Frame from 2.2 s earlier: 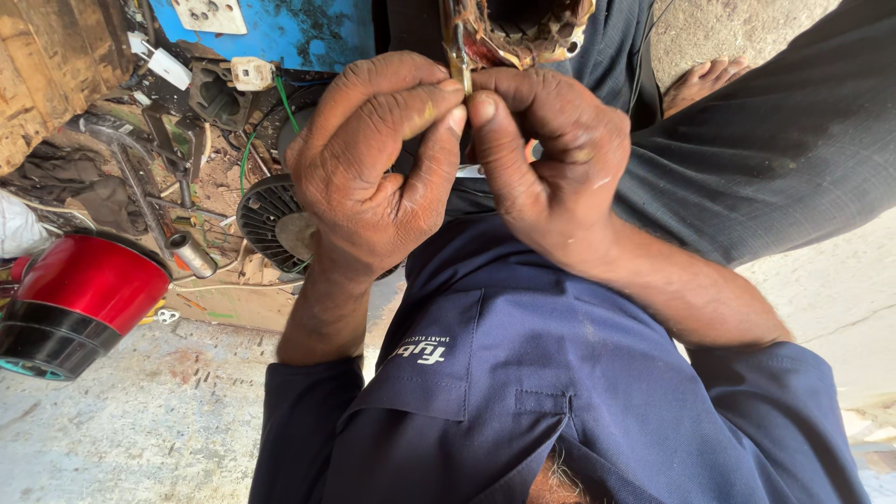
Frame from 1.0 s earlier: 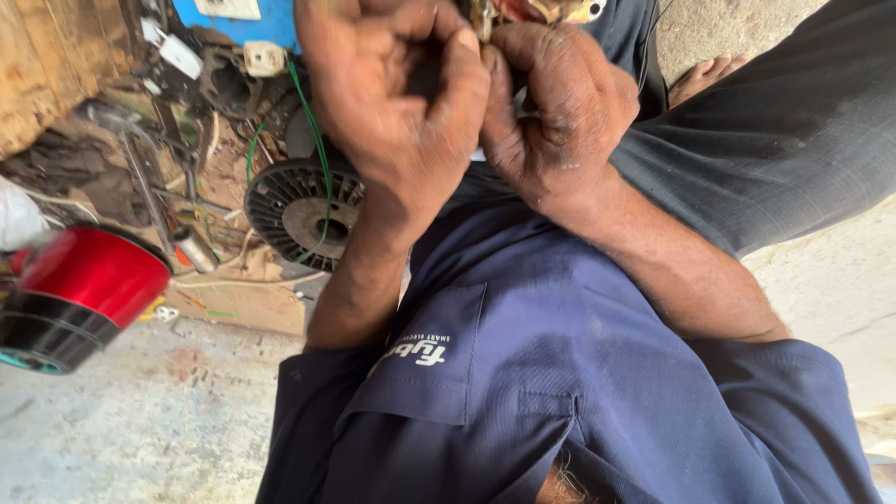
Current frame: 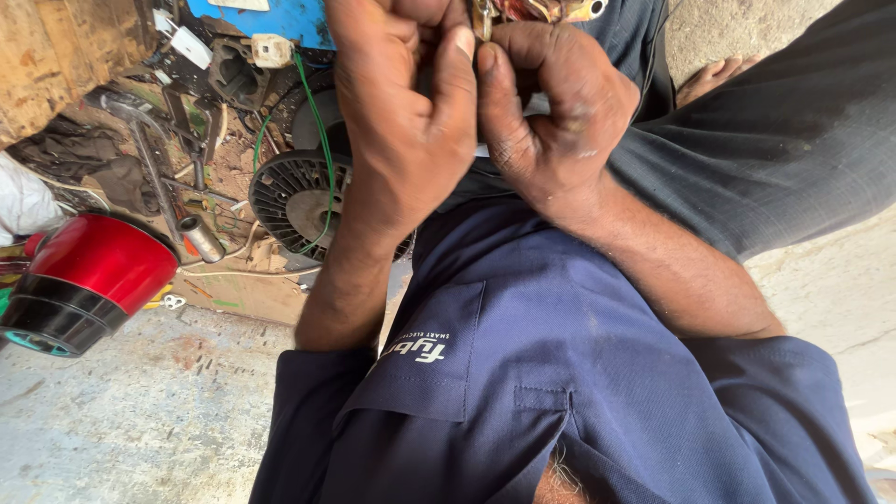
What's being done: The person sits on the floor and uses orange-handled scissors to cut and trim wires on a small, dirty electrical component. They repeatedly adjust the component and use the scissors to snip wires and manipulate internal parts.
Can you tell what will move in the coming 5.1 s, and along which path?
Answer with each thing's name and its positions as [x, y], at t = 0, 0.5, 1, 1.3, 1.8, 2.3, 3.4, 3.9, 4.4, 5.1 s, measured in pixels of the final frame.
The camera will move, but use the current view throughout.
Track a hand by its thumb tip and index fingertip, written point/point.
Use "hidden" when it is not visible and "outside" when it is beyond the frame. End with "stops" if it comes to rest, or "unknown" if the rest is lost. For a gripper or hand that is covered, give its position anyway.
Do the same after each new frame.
copper-wound motor stator: [543, 10] outside outside outside outside hidden outside [554, 8] outside outside
left hand: [470, 24]/outside [468, 14]/outside [465, 30]/outside [442, 6]/outside outside outside outside [464, 67]/[460, 95] [322, 75]/[334, 103] [473, 18]/outside
right hand: [485, 47]/[492, 46] [503, 27]/[503, 43] [504, 48]/[483, 0] [484, 14]/outside outside [475, 5]/outside outside [482, 24]/[474, 24] outside outside

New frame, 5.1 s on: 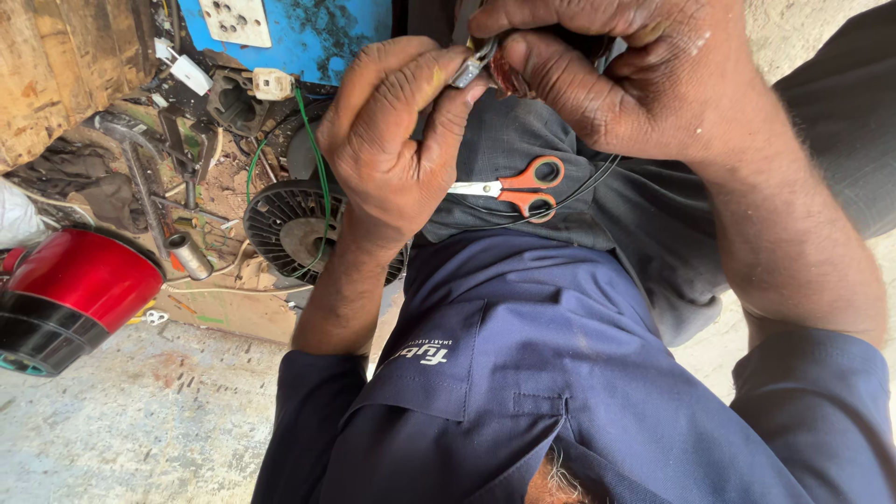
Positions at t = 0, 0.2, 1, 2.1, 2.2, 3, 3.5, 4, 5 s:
copper-wound motor stator: [553, 45] [550, 55] [553, 42] [540, 27] [545, 26] [561, 12] outside outside [498, 39]
orange-handled scissors: [512, 189] [512, 189] [510, 191] [534, 199] [517, 187] [506, 170] stops
left hand: [482, 80]/[456, 45] [470, 82]/[445, 53] [444, 87]/[466, 83] [435, 62]/[432, 66] [441, 62]/[437, 67] [482, 74]/[451, 6] [442, 46]/outside [149, 214]/[132, 206] [160, 197]/[122, 198]
right hand: [531, 52]/[505, 44] [512, 60]/[493, 53] [574, 219]/[538, 182] [557, 222]/[530, 174] [544, 210]/[525, 171] [517, 83]/outside [563, 33]/outside [640, 35]/outside [465, 76]/[442, 26]

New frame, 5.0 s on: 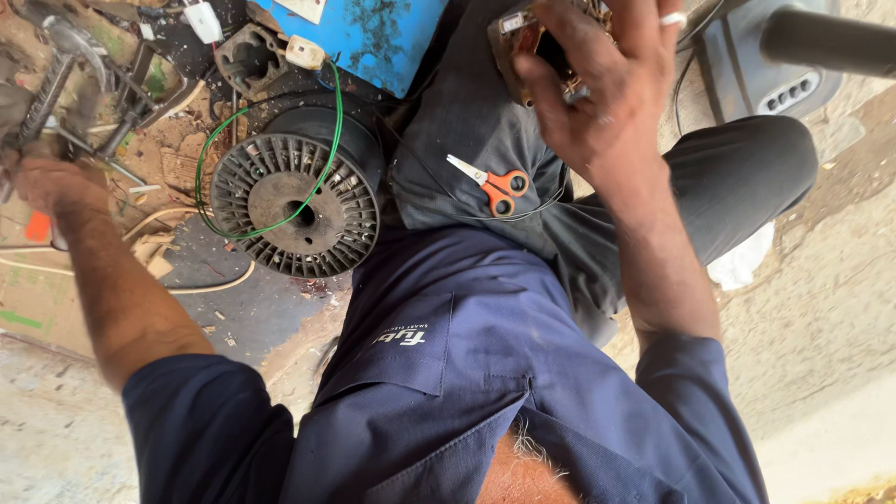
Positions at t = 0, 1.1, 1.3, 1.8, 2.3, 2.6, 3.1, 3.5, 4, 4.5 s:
copper-wound motor stator: [549, 49] [533, 60] [530, 62] [547, 81] [556, 65] [557, 55] [569, 54] [569, 49] [566, 50] [559, 54]
rusty orange hacksaw blade: [45, 210] [32, 172] outside [112, 264] [357, 213] [358, 215] [356, 201] [359, 197] [356, 191] [370, 200]
left hand: [67, 129]/[8, 112] [27, 143]/[26, 144] outside [149, 278]/[136, 262] [375, 223]/[388, 178] [381, 224]/[395, 184] [380, 211]/[385, 173] [378, 206]/[385, 157] [373, 196]/[382, 159] [386, 209]/[385, 157]

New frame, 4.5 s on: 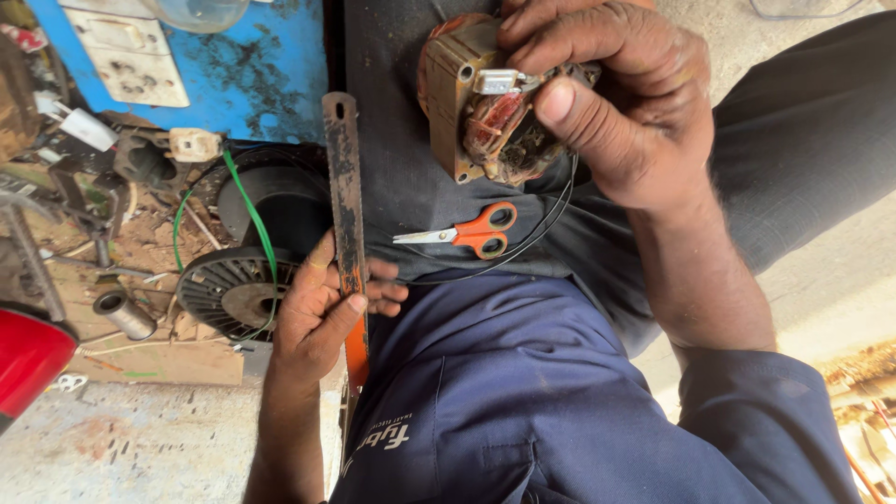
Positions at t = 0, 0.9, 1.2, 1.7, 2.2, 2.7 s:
copper-wound motor stator: [497, 105] [511, 153] [526, 156] [521, 155] [520, 163] [505, 158]
rusty orange hacksaw blade: [351, 252] [399, 175] [402, 154] [408, 175] [401, 181] [377, 156]
left hand: [359, 294]/[341, 222] [430, 218]/[427, 170] [446, 188]/[449, 119] [449, 198]/[445, 127] [446, 205]/[439, 134] [405, 168]/[382, 145]
right hand: [539, 104]/[531, 64] [477, 117]/[490, 108] [479, 116]/[492, 111] [477, 118]/[494, 121] [482, 123]/[498, 132] [499, 110]/[509, 116]

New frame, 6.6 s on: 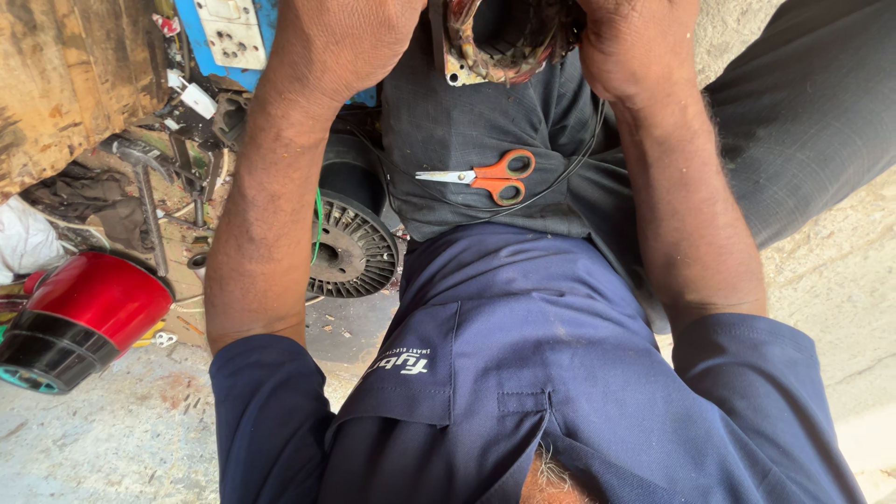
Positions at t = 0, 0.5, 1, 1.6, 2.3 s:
copper-wound motor stator: hidden hidden [502, 47] [557, 69] [501, 75]
rusty orange hacksaw blade: hidden hidden [360, 4] [510, 78] [434, 35]

